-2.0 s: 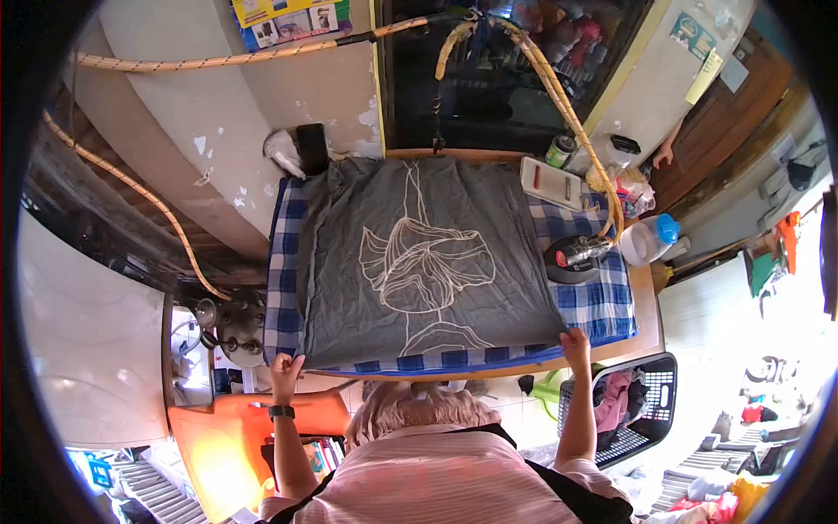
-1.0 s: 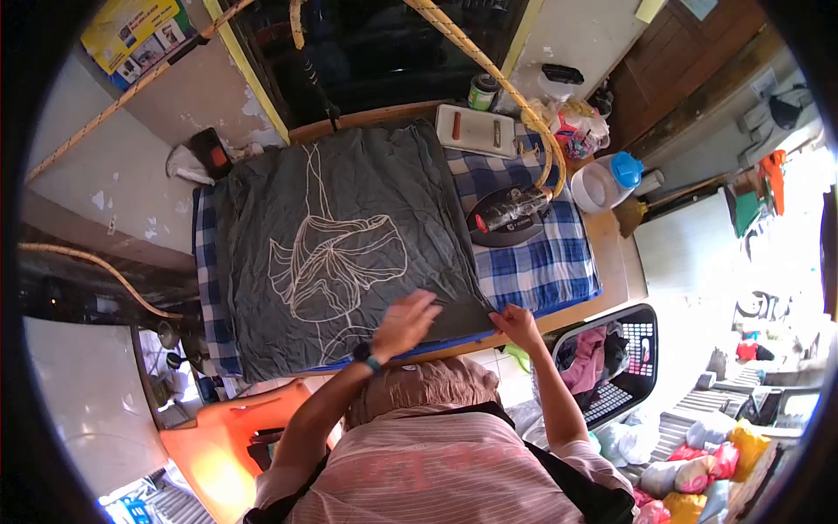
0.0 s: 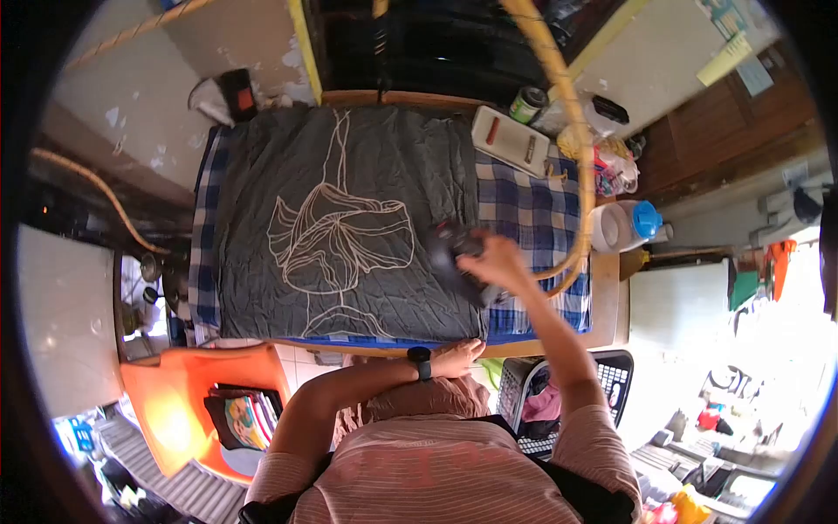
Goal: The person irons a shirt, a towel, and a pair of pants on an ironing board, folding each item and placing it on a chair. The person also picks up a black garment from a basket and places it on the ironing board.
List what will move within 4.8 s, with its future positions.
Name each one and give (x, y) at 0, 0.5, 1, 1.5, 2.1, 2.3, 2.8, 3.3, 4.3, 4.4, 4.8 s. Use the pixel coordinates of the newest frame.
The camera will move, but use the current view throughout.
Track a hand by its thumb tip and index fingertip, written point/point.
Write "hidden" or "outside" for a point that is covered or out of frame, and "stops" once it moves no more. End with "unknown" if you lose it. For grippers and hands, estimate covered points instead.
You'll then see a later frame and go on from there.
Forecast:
grey cloth with white flower print: (348, 225) (360, 212) (349, 199) (360, 218) (331, 230) (322, 241) (292, 240) (243, 249) (270, 225) (271, 222) (260, 220)
black steam iron with hose: (461, 262) (435, 313) (462, 319) (498, 231) (374, 339) (386, 310) (312, 334) (259, 278) (320, 232) (305, 249) (250, 219)
left hand: (471, 371)/(484, 341) (463, 222)/(468, 223) (474, 220)/(480, 218) (342, 215)/(334, 201) (225, 308)/(229, 317) (213, 313)/(215, 325) (199, 319)/(198, 320) (191, 321)/(191, 320) (213, 206)/(209, 209) (216, 206)/(210, 206) (207, 223)/(201, 227)
right hand: (463, 256)/(478, 233) (443, 319)/(470, 307) (454, 318)/(475, 302) (501, 214)/(517, 212) (372, 357)/(365, 331) (375, 315)/(385, 294) (300, 357)/(295, 326) (240, 289)/(244, 267) (294, 225)/(311, 216) (284, 241)/(293, 219) (225, 216)/(237, 194)

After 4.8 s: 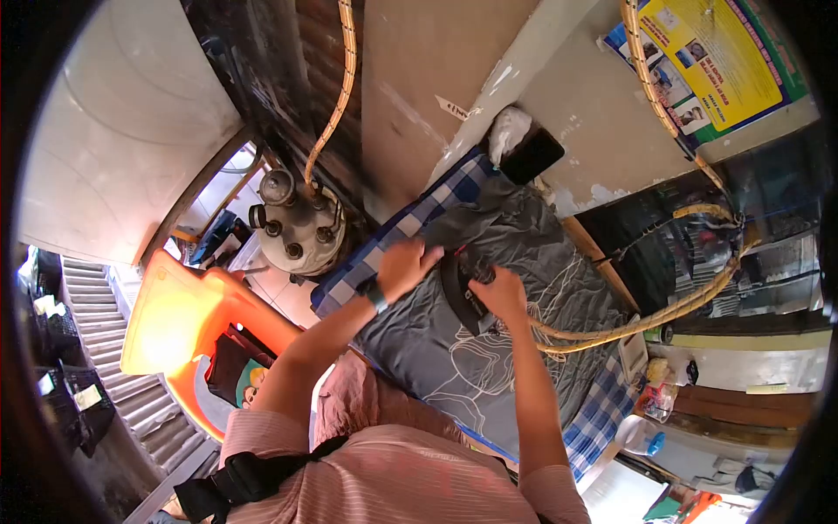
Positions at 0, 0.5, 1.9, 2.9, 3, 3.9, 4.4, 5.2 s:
grey cloth with white flower print: (495, 312) (485, 319) (488, 309) (518, 334) (515, 337) (494, 352) (492, 346) (506, 351)
black steam iron with hose: (469, 286) (439, 287) (544, 411) (598, 405) stops
left hand: (430, 253)/(418, 248) (380, 322)/(361, 311) (329, 314)/(324, 297) (362, 298)/(359, 297) (350, 297)/(345, 295) (473, 255)/(452, 231) (462, 223)/(452, 204) (536, 336)/(538, 319)
right hand: (471, 281)/(487, 265) (439, 284)/(455, 262) (561, 423)/(576, 406) (562, 434)/(557, 435) (564, 443)/(562, 441) (600, 357)/(603, 360) (607, 348)/(613, 346) (567, 423)/(575, 413)

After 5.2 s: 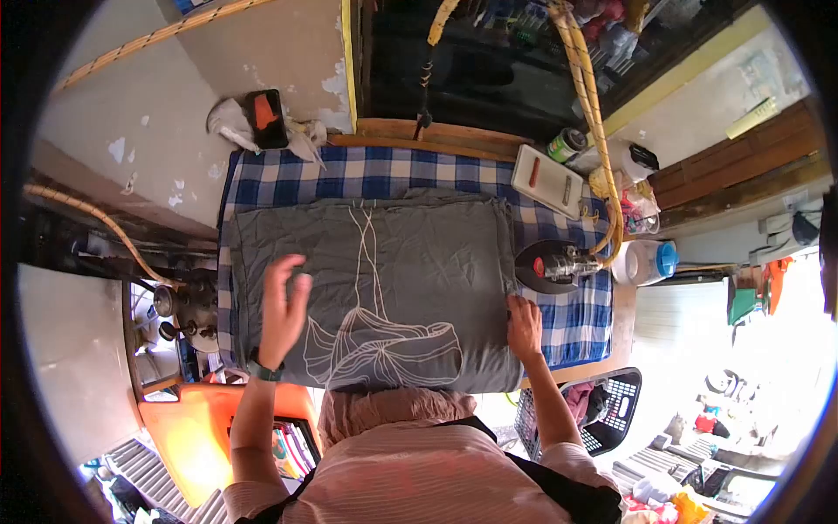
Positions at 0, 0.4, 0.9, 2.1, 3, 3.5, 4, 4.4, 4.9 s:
grey cloth with white flower print: (373, 291) (376, 303) (376, 303) (376, 303) (374, 303) (338, 302) (311, 292) (297, 301) (283, 297)
black steam iron with hose: (550, 266) (546, 265) (555, 256) (445, 234) (412, 343) (384, 243) (312, 235) (256, 223) (231, 323)
left hand: (304, 276)/(300, 259) outside unknown
right hand: (511, 315)/(511, 299) (567, 280)/(556, 248) (561, 260)/(564, 259) (446, 225)/(462, 222) (415, 370)/(404, 340) (371, 247)/(377, 228) (290, 234)/(295, 212) (230, 220)/(242, 199) (218, 336)/(228, 323)

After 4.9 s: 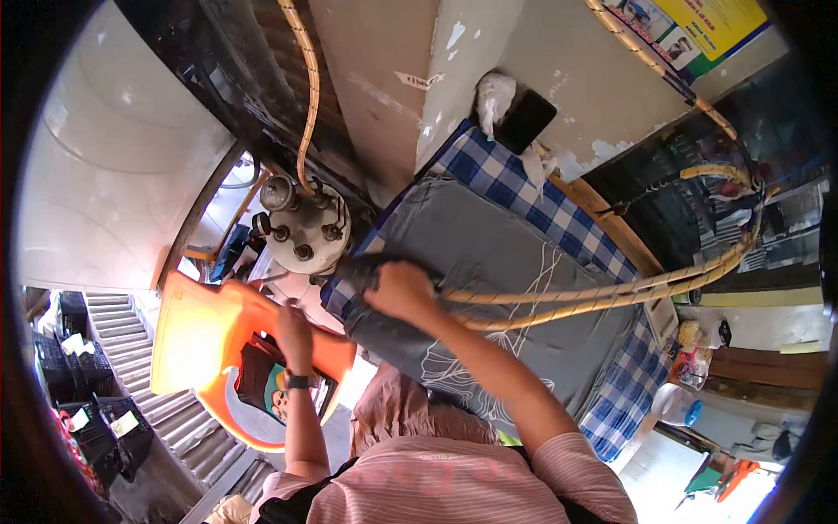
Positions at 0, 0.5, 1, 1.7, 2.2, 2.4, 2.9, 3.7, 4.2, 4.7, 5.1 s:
grey cloth with white flower print: (478, 299) (485, 314) (500, 311) (504, 327) (488, 316) (488, 329) (538, 327) (529, 288) (527, 289) (508, 345) (506, 348)
black steam iron with hose: (377, 278) (490, 254) (415, 364) (618, 392) (634, 389) stops
left hand: (299, 306)/(295, 298) (357, 312)/(342, 315) (340, 305)/(338, 315) (322, 315)/(331, 303) (342, 372)/(344, 367) (316, 378)/(320, 375) (334, 225)/(346, 221) (411, 226)/(391, 214) (386, 265)/(371, 271) (342, 313)/(331, 300) (528, 397)/(543, 379)
right hand: (371, 289)/(386, 282) (485, 251)/(497, 237) (415, 384)/(419, 354) (633, 383)/(630, 390) (523, 455)/(538, 438) (519, 441)/(524, 432) (651, 394)/(645, 394) (620, 342)/(625, 341) (604, 382)/(603, 391) (583, 441)/(584, 436) (643, 408)/(659, 389)

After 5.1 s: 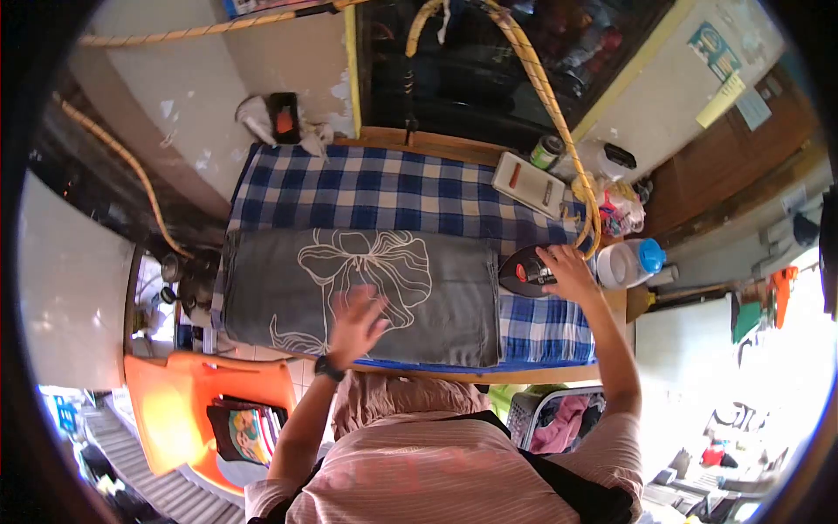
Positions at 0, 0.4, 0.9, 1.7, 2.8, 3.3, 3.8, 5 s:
grey cloth with white flower print: (361, 296) (361, 296) (361, 296) (361, 296) (327, 296) (352, 292) stops
black steam iron with hose: (533, 272) (534, 259) (430, 292) (428, 316) (270, 324) (233, 254) (221, 304) (344, 264)
left hand: (381, 323)/(377, 297) (349, 342)/(325, 319) (367, 308)/(350, 282) (246, 316)/(250, 326) (214, 331)/(214, 330) (213, 333)/(212, 329) (186, 307)/(188, 304) (228, 341)/(226, 339)
right hand: (546, 277)/(545, 245) (536, 254)/(543, 247) (418, 276)/(440, 277) (415, 313)/(439, 305) (267, 327)/(270, 305) (222, 245)/(240, 242) (224, 310)/(234, 288) (346, 253)/(368, 250)

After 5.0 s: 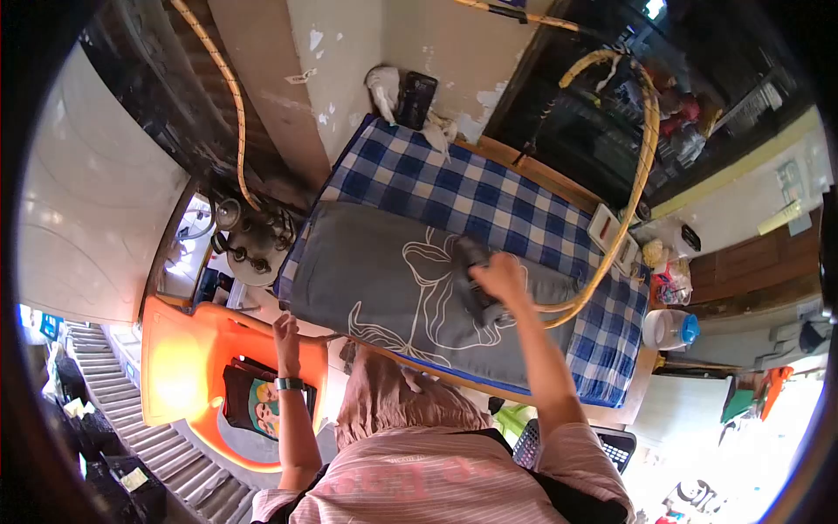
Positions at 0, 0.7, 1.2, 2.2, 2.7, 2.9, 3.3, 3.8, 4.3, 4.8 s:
grey cloth with white flower print: (429, 291) (429, 291) (437, 292) (412, 285) (390, 290) (394, 296) (394, 296) (409, 295) (458, 305) (459, 304)
black steam iron with hose: (478, 279) (608, 324) (608, 324) (594, 310) (486, 277) (459, 259) (430, 372) (571, 319) stops
left hand: (292, 315)/(288, 311) (414, 340)/(393, 324) (496, 358)/(492, 325) (417, 290)/(406, 288) (407, 330)/(391, 324) (391, 349)/(378, 345) (308, 307)/(306, 310) (297, 292)/(291, 296) (466, 359)/(481, 336) (415, 352)/(403, 333)
right hand: (474, 266)/(492, 268) (569, 344)/(585, 344) (558, 318)/(570, 300) (596, 303)/(602, 296) (487, 261)/(500, 257) (452, 243)/(472, 247) (424, 384)/(424, 359) (574, 299)/(580, 307) (582, 302)/(588, 306) (567, 303)/(578, 307)

